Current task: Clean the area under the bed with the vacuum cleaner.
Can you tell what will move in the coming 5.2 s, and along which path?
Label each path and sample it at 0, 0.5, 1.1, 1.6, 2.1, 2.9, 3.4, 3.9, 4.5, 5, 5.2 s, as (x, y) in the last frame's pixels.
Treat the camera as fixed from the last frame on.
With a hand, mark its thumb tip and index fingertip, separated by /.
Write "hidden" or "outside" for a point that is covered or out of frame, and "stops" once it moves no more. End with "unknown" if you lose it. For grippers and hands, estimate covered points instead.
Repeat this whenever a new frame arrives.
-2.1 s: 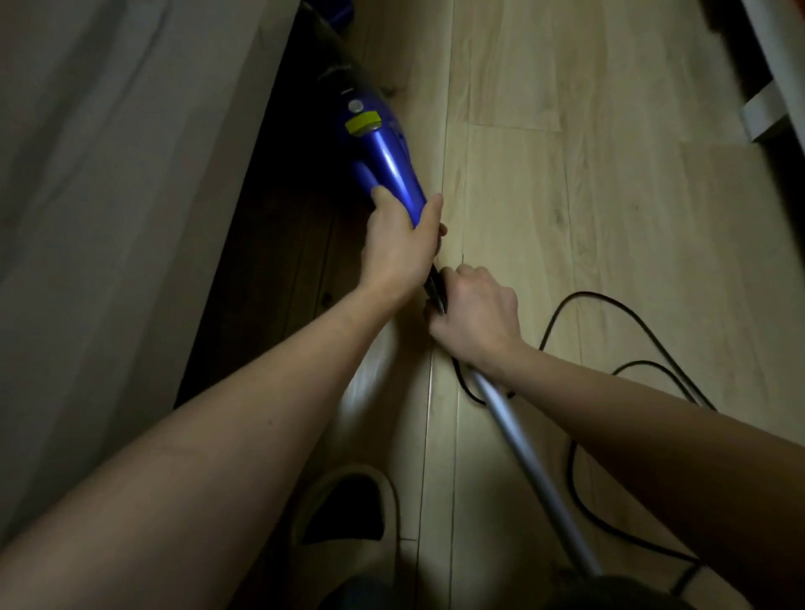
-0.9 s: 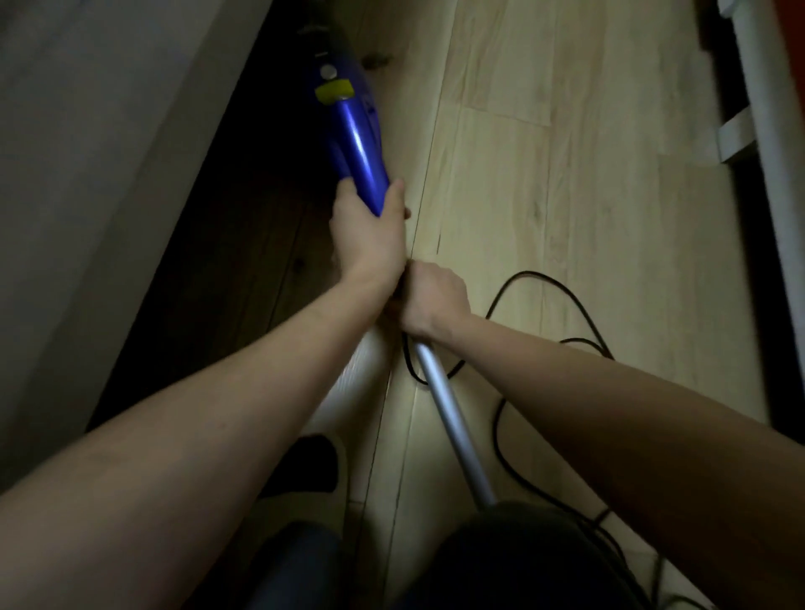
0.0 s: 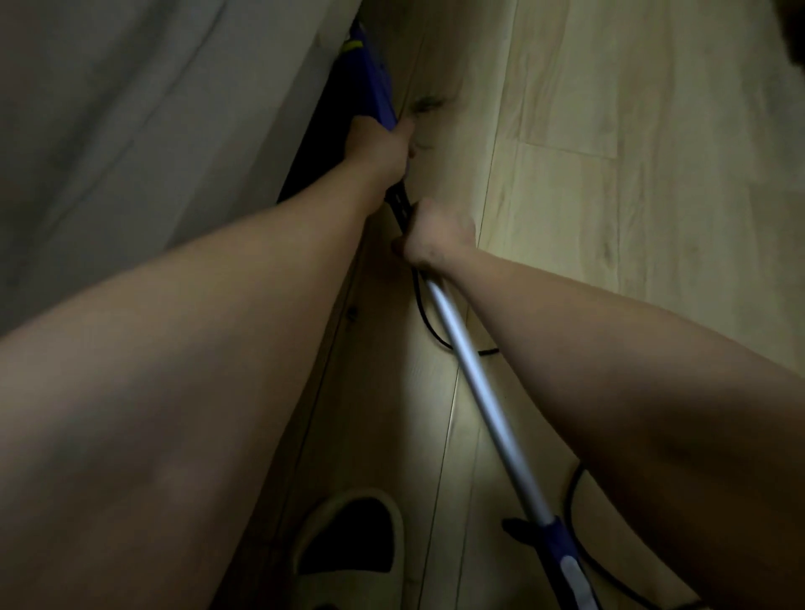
blue corded stick vacuum cleaner: (376, 94) (408, 207) (417, 375) (399, 289) (377, 174) (370, 148) (399, 213) (472, 417) outside outside outside
left hand: (405, 117)/(391, 126) (459, 259)/(446, 272) (482, 442)/(435, 421) (448, 331)/(420, 325) (408, 201)/(389, 201) (402, 164)/(369, 160) (438, 255)/(434, 272) (533, 476)/(499, 449) outside outside outside
right hand: (405, 237)/(416, 221) (439, 353)/(443, 331) (459, 529)/(462, 492) (437, 425)/(444, 409) (404, 305)/(418, 283) (401, 269)/(416, 256) (429, 345)/(432, 330) (510, 574)/(515, 559) outside outside outside

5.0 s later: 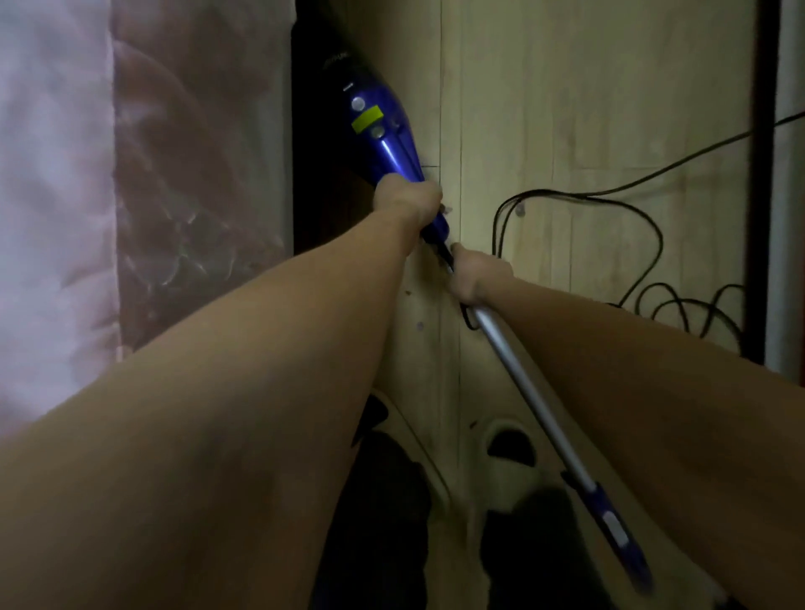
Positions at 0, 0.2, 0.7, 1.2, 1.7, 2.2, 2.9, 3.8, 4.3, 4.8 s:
blue corded stick vacuum cleaner: (399, 160) (377, 131) (382, 160) (362, 89) (374, 112) (360, 81) (333, 134) (357, 168) (335, 140) (332, 123)
left hand: (438, 195)/(421, 194) (406, 162)/(385, 160) (410, 182)/(383, 184) (389, 116)/(362, 118) (403, 136)/(378, 141) (393, 117)/(370, 110) (362, 147)/(334, 147) (389, 196)/(384, 199) (367, 161)/(339, 158) (367, 147)/(336, 143)
right hand: (454, 274)/(451, 258) (427, 246)/(425, 228) (427, 263)/(426, 243) (414, 203)/(417, 186) (424, 219)/(426, 201) (412, 193)/(413, 175) (388, 222)/(390, 206) (410, 250)/(411, 235) (393, 224)/(394, 208) (387, 209)/(387, 190)

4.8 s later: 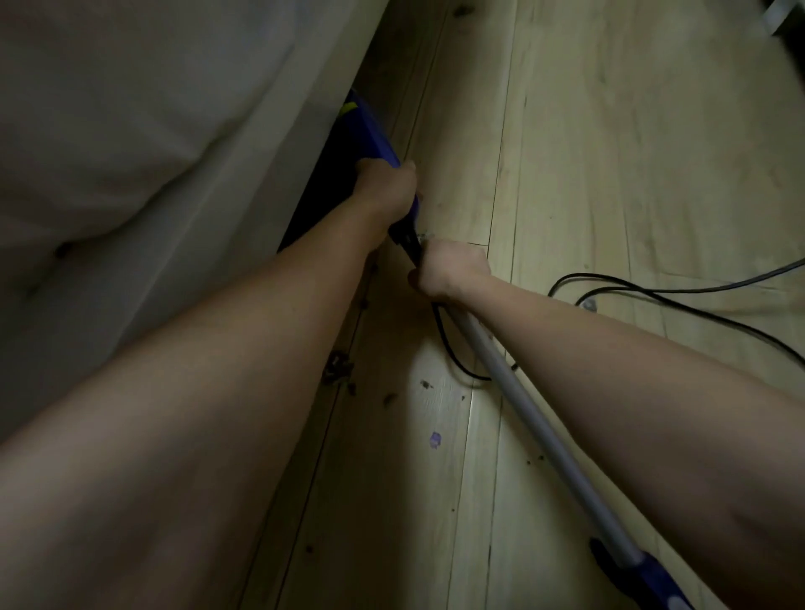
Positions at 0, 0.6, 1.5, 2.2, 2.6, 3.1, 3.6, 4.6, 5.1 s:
blue corded stick vacuum cleaner: (376, 145) (393, 157) (476, 319) (378, 369) (328, 305) (329, 297) (366, 349) (323, 273) (409, 402)
left hand: (411, 163)/(376, 170) (434, 180)/(406, 187) (557, 386)/(516, 373) (447, 419)/(425, 412) (389, 351)/(377, 340) (374, 330)/(382, 339) (427, 392)/(427, 392) (345, 279)/(324, 286) (484, 454)/(436, 443)
right hand: (419, 266)/(424, 251) (439, 277)/(445, 266) (532, 469)/(533, 445) (465, 499)/(463, 474) (416, 427)/(418, 409) (407, 413)/(414, 395) (446, 488)/(454, 470) (400, 404)/(405, 383) (508, 573)/(507, 576)

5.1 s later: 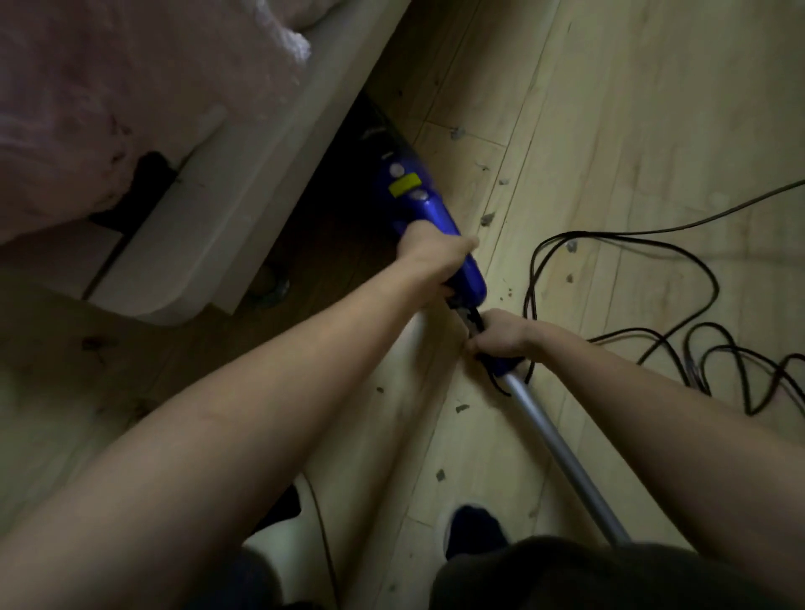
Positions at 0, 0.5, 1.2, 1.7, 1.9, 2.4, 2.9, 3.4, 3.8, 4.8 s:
blue corded stick vacuum cleaner: (433, 216) (436, 213) (404, 172) (409, 167) (388, 125) (399, 156) (473, 266) (455, 265) (446, 247) (470, 234)
left hand: (477, 239)/(447, 239) (478, 234)/(449, 238) (437, 176)/(405, 192) (440, 170)/(403, 182) (416, 126)/(393, 137) (428, 161)/(418, 169) (476, 270)/(452, 275) (401, 144)/(408, 91) (396, 148)/(399, 107) (440, 231)/(491, 208)
right hand: (473, 348)/(472, 347) (478, 339)/(472, 336) (446, 295)/(446, 294) (449, 283)/(454, 267) (425, 236)/(428, 226) (435, 269)/(438, 257) (470, 319)/(488, 285) (424, 265)/(434, 271) (429, 262)/(438, 265) (430, 258)/(441, 255)

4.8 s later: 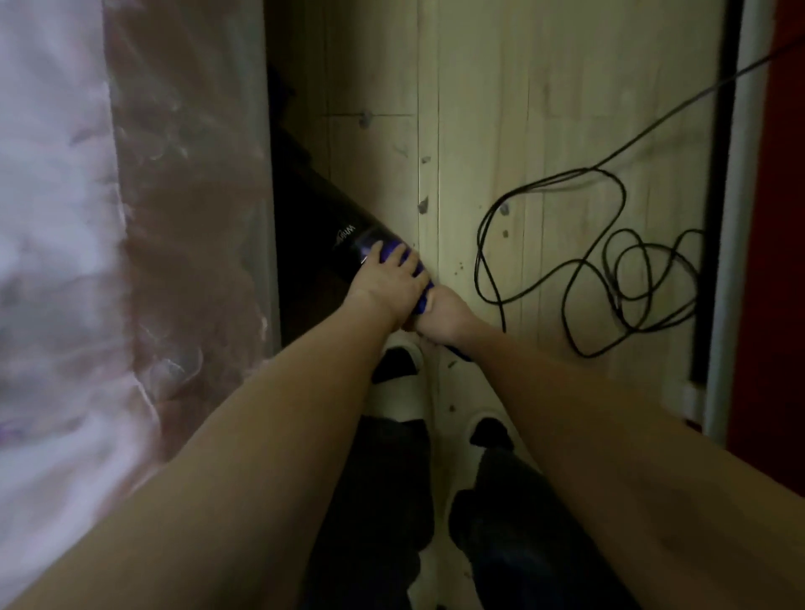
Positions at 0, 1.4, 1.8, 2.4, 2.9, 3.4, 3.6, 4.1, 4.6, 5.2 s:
blue corded stick vacuum cleaner: (418, 296) (485, 389) (444, 322) (450, 353) (522, 509) outside outside outside (271, 583) (321, 527)
left hand: (396, 310)/(426, 263) (464, 405)/(477, 323) (411, 328)/(420, 266) (424, 370)/(454, 302) (499, 517)/(535, 437) outside outside outside/(200, 602) (245, 567)/(247, 513) (297, 520)/(295, 475)
right hand: (396, 328)/(402, 316) (463, 418)/(487, 402) (435, 349)/(451, 331) (439, 384)/(448, 355) (493, 545)/(516, 533) outside outside outside (256, 604)/outside (310, 544)/(315, 559)

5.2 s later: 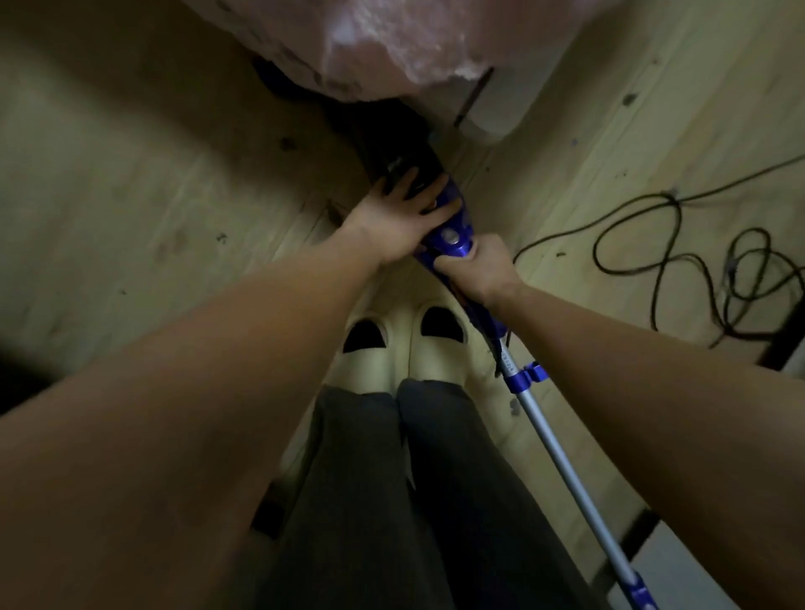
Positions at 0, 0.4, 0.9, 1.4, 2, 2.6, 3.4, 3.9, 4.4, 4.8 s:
blue corded stick vacuum cleaner: (458, 254) (454, 243) (441, 244) (437, 222) (447, 217) (469, 231) (473, 263) (400, 159) (207, 99) (210, 131)
left hand: (428, 240)/(457, 196) (439, 221)/(463, 181) (430, 216)/(448, 175) (454, 208)/(438, 215) (463, 205)/(440, 206) (488, 230)/(489, 235) (480, 241)/(487, 244) (411, 142)/(417, 125) (212, 73)/(194, 48) (191, 94)/(188, 110)
right hand: (437, 263)/(450, 268) (434, 243)/(446, 250) (425, 273)/(436, 262) (432, 265)/(433, 258) (447, 255)/(444, 245) (468, 272)/(476, 258) (460, 303)/(467, 304) (383, 224)/(399, 218) (188, 144)/(213, 126) (292, 297)/(313, 190)

